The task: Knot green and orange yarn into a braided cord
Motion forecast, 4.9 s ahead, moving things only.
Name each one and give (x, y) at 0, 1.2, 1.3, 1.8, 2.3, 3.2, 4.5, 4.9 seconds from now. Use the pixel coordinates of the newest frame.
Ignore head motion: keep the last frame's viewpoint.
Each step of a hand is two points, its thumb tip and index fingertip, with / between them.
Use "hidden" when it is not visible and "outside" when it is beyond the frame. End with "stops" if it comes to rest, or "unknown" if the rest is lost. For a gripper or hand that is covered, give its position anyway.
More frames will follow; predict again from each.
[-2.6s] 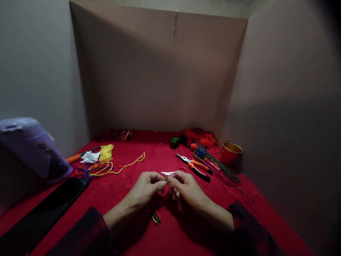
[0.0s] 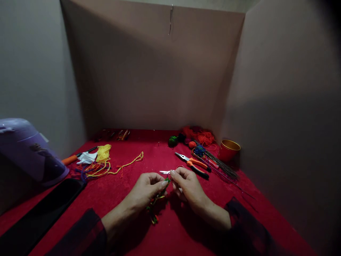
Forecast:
green and orange beaded braided cord with ring: (163, 188) (163, 182) (163, 182) (161, 183) (160, 183) (159, 183) (161, 184) (162, 179)
left hand: (172, 182)/(167, 188) (161, 168)/(161, 176) (161, 169)/(160, 177) (160, 170)/(157, 173) (157, 168)/(155, 176) (155, 166)/(151, 173) (158, 170)/(159, 168) (161, 173)/(160, 167)
right hand: (170, 170)/(175, 180) (159, 185)/(166, 189) (159, 187)/(166, 190) (159, 189)/(167, 192) (159, 190)/(167, 192) (160, 190)/(167, 193) (164, 180)/(163, 188) (162, 181)/(166, 192)

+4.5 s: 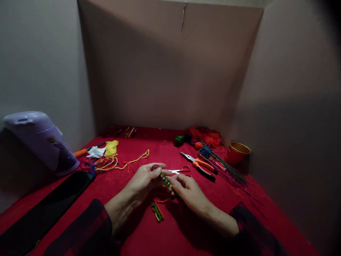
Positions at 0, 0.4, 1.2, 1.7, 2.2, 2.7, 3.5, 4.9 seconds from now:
green and orange beaded braided cord with ring: (167, 182) (168, 177) (167, 177) (171, 187) (172, 188) (172, 191) (171, 193) (170, 190)
left hand: (164, 168)/(165, 166) (168, 171)/(166, 165) (167, 171)/(164, 166) (172, 179)/(171, 173) (175, 180)/(172, 172) (174, 184)/(171, 172) (175, 185)/(172, 173) (174, 181)/(169, 172)

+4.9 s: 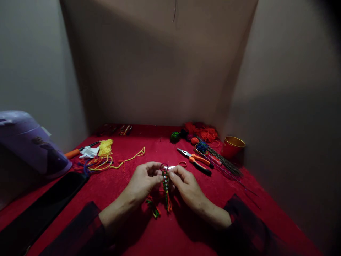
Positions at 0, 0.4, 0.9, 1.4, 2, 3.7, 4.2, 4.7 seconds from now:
green and orange beaded braided cord with ring: (166, 187) (165, 191) (167, 191) (165, 182) (156, 176) (136, 126) stops
left hand: (169, 178)/(165, 169) (169, 177)/(166, 167) (170, 179)/(168, 169) (165, 169)/(162, 163) (152, 159)/(149, 165) (136, 123)/(133, 125) (131, 130)/(131, 129) (135, 133)/(131, 135)
right hand: (170, 173)/(168, 178) (166, 180)/(166, 182) (167, 181)/(170, 182) (165, 181)/(167, 182) (161, 189)/(162, 182) unknown

